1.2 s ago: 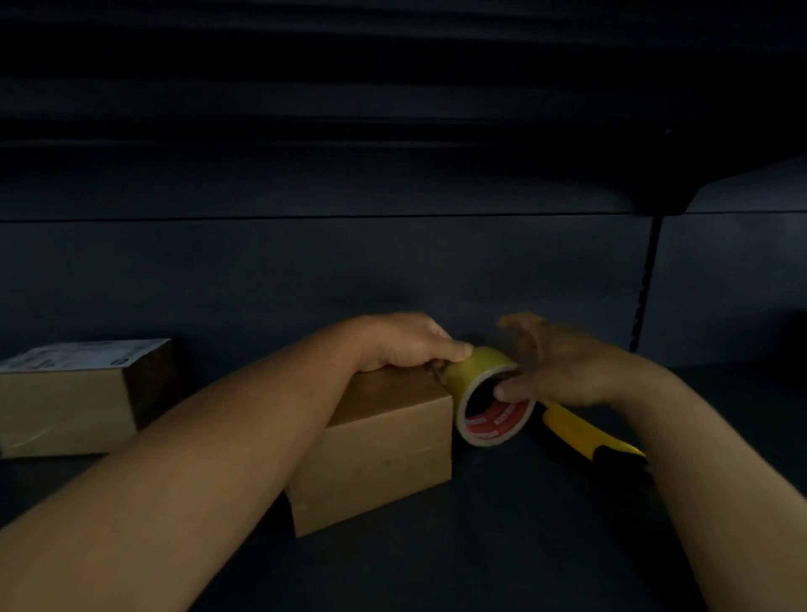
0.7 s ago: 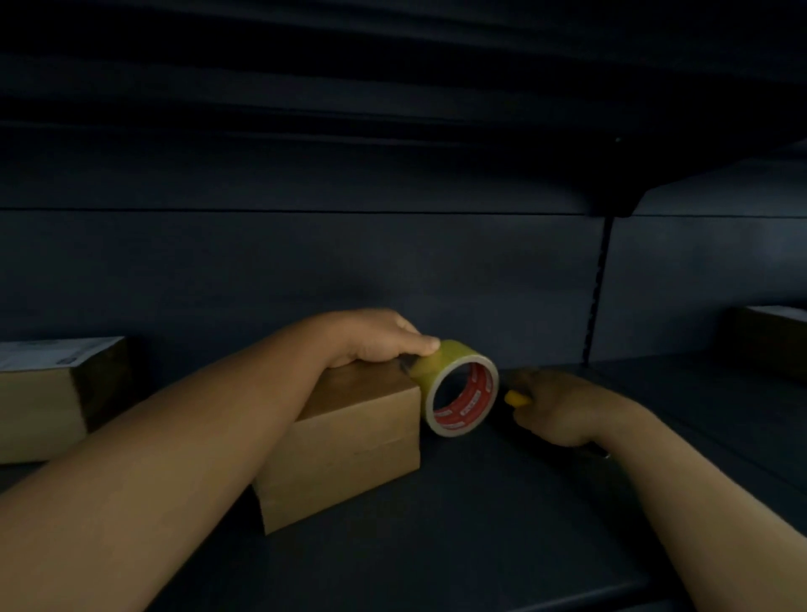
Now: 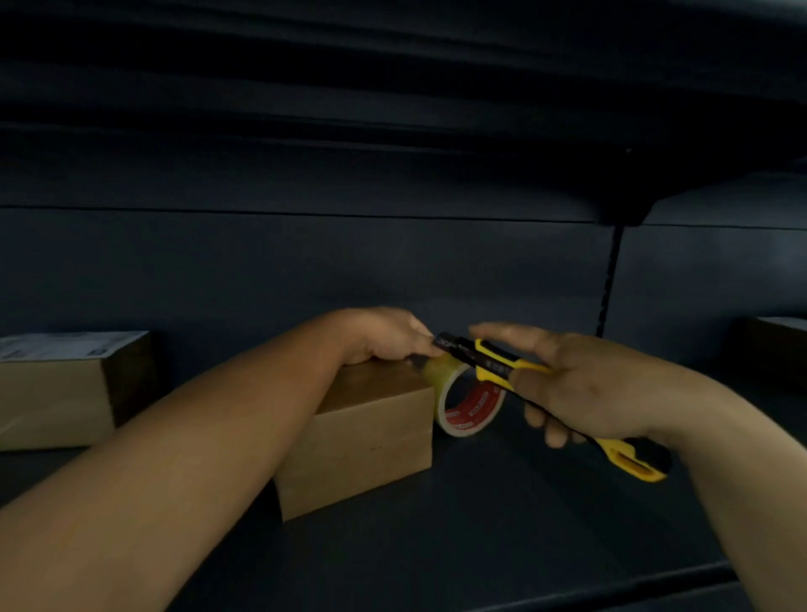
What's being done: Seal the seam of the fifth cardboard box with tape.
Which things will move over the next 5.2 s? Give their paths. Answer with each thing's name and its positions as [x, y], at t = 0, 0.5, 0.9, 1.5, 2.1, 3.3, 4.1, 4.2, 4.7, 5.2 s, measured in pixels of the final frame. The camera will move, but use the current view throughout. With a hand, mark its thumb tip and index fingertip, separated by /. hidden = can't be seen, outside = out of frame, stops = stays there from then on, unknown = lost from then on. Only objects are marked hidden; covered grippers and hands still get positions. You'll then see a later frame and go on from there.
yellow tape roll with red core: [465, 396] [468, 393] [462, 390] [472, 384] [475, 381] [459, 382] [488, 386] [486, 387] [495, 371] [497, 367]
yellow and black utility knife: [555, 406] [561, 416] [552, 411] [602, 386] [574, 440] [581, 423] stops
left hand: [447, 348]/[439, 363] [457, 344]/[453, 359] [456, 347]/[451, 365] [459, 346]/[455, 355] [457, 345]/[454, 354] [443, 379]/[449, 367] [437, 379]/[462, 359] [439, 379]/[464, 358] [442, 384]/[484, 344] [441, 388]/[492, 344]
right hand: [500, 366]/[464, 318] [527, 415]/[455, 343] [521, 418]/[448, 343] [556, 351]/[519, 314] [528, 403]/[513, 366] [467, 343]/[477, 335] [491, 343]/[473, 346] [485, 341]/[463, 355] [499, 326]/[505, 322] [515, 331]/[514, 328]

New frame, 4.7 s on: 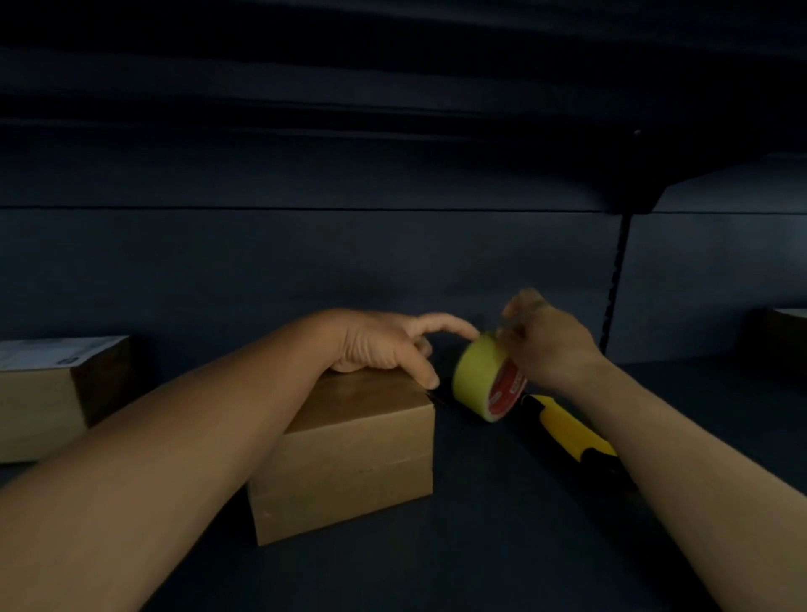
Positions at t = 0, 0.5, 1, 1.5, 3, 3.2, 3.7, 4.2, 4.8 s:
small brown cardboard box: [345, 450] [345, 451] [342, 453] [340, 454] [344, 444] [346, 445] [342, 441] [358, 392] [353, 375]
yellow tape roll with red core: [489, 377] [491, 375] [507, 376] [516, 376] [518, 398] stops
left hand: [435, 388]/[481, 344] [435, 393]/[489, 343] [436, 395]/[502, 347] [432, 394]/[494, 348] [258, 315]/[239, 310] [265, 352]/[266, 370] [248, 349]/[298, 388] [291, 386]/[289, 364] [315, 370]/[288, 333]
right hand: [498, 324]/[504, 320] [515, 329]/[514, 326] [520, 348]/[509, 343] [529, 375]/[509, 335] [422, 310]/[420, 315] [391, 317]/[396, 329] [397, 353]/[364, 381] [408, 378]/[392, 348] [401, 361]/[402, 332]

